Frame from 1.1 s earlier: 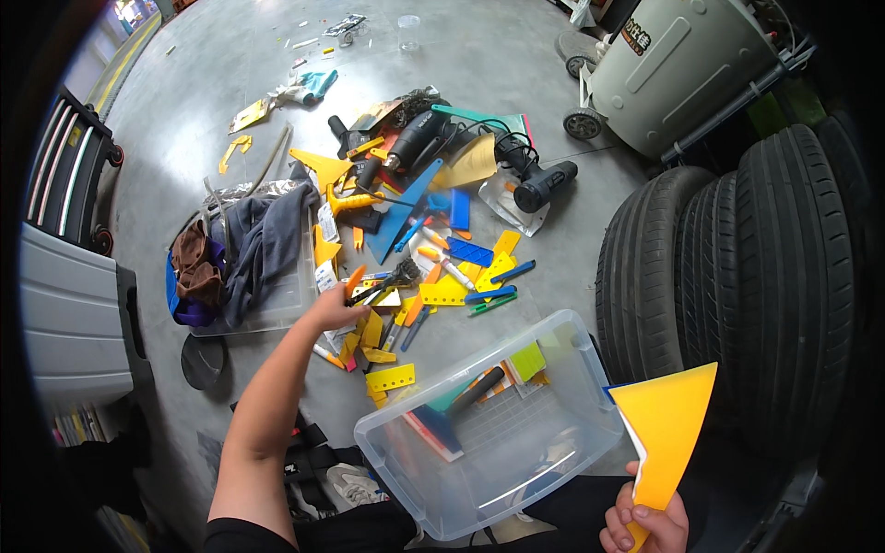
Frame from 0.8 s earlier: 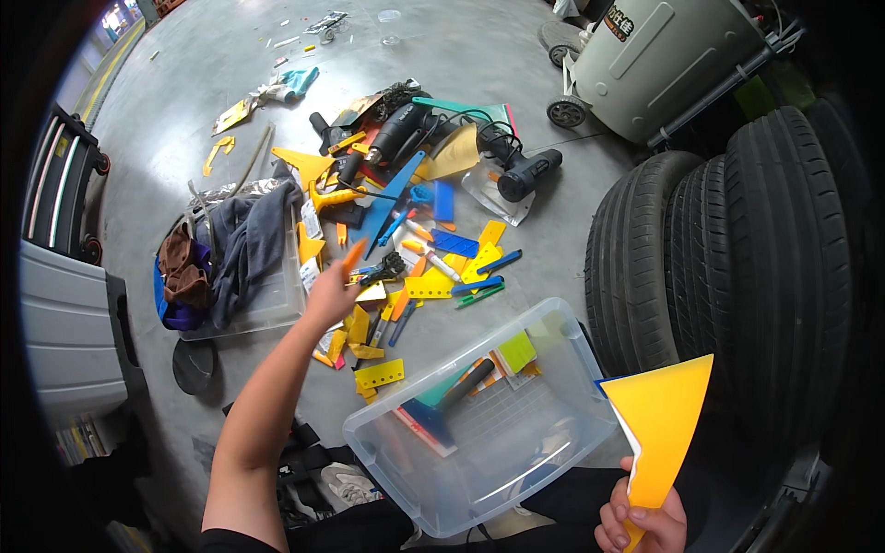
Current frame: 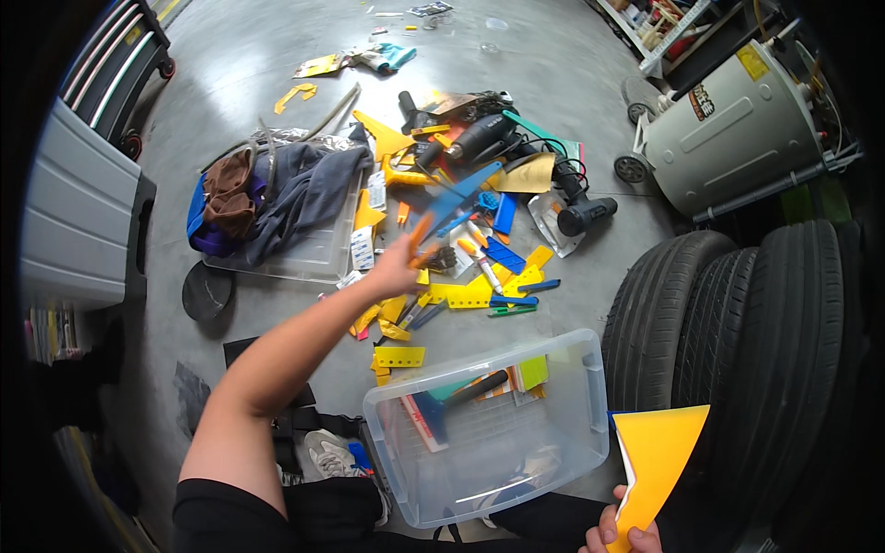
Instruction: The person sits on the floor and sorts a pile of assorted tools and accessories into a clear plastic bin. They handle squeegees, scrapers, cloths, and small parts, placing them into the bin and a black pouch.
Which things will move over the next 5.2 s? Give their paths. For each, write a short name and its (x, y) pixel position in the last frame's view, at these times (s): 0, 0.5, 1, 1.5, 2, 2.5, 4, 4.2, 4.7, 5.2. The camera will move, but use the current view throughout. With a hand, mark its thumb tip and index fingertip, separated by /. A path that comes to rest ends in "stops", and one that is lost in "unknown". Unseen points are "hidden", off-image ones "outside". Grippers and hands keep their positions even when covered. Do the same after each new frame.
yellow triangular squeegees: (654, 459) (632, 444) (629, 440) (630, 445) (652, 458) (651, 450) (639, 461) (634, 461) stops
long orange scraper: (418, 236) (357, 355) (350, 381) (330, 389) stops
pink flat squeegee: (361, 333) (361, 333) (361, 333) (361, 333) (361, 333) (361, 333) (382, 246) (386, 257) (375, 276) (385, 270)
left hand: (412, 272)/(410, 251) (329, 375)/(350, 352) (337, 390)/(349, 378) (359, 317)/(352, 313) (368, 328)/(373, 298) (349, 306)/(338, 304) (387, 263)/(397, 239) (389, 249)/(401, 248) (383, 258)/(387, 255) (387, 245)/(382, 280)
right hand: (634, 526)/(611, 485) (608, 520)/(595, 473) (607, 520)/(587, 482) (599, 521)/(588, 484) (616, 526)/(608, 485) (615, 516)/(609, 474) (600, 530)/(596, 486) (598, 529)/(592, 486) (595, 531)/(590, 488) (590, 531)/(583, 512)

